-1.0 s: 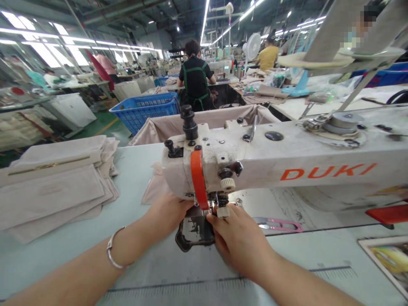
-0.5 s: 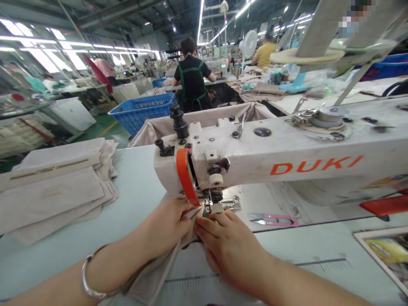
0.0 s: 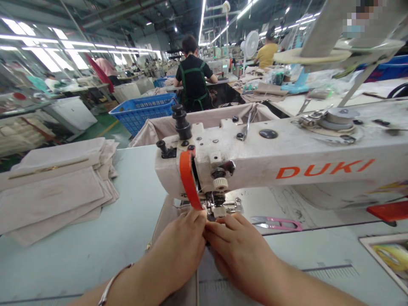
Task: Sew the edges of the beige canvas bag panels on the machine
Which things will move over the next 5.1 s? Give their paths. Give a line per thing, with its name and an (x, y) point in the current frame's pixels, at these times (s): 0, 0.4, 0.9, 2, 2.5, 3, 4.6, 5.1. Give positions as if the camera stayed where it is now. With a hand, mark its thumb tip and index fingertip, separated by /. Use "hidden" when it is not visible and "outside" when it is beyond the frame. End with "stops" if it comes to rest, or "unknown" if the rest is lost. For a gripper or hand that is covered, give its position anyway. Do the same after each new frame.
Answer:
beige canvas bag panel with zipper: (178, 268) (185, 268) (177, 255) (196, 250) (185, 254) (183, 245) (181, 249) (180, 240)
left hand: (197, 235)/(211, 226) (194, 216)/(200, 217) (178, 191)/(177, 189) (162, 230)/(188, 236) unknown
right hand: (209, 248)/(205, 240) (212, 245)/(206, 237) (214, 246)/(206, 237) (206, 247)/(199, 239) (206, 260)/(210, 258) (209, 269)/(211, 266) outside unknown

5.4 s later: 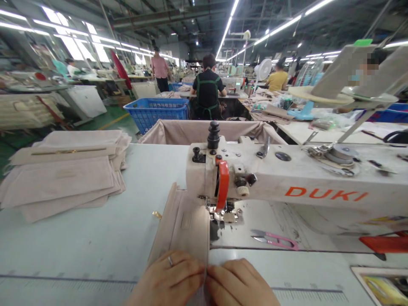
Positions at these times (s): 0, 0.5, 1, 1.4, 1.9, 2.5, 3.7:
beige canvas bag panel with zipper: (184, 234) (185, 215) (183, 191) (181, 187) (173, 193) (173, 248) (169, 230)
left hand: (196, 280)/(205, 282) (200, 244)/(211, 247) (201, 218)/(208, 220) (199, 209)/(206, 210) (201, 215)/(206, 221) (200, 276)/(212, 252) (200, 245)/(210, 238)
right hand: (211, 281)/(208, 284) (215, 260)/(207, 257) (218, 234)/(206, 218) (218, 229)/(209, 219) (217, 231)/(207, 223) (224, 243)/(214, 242) (223, 240)/(207, 233)

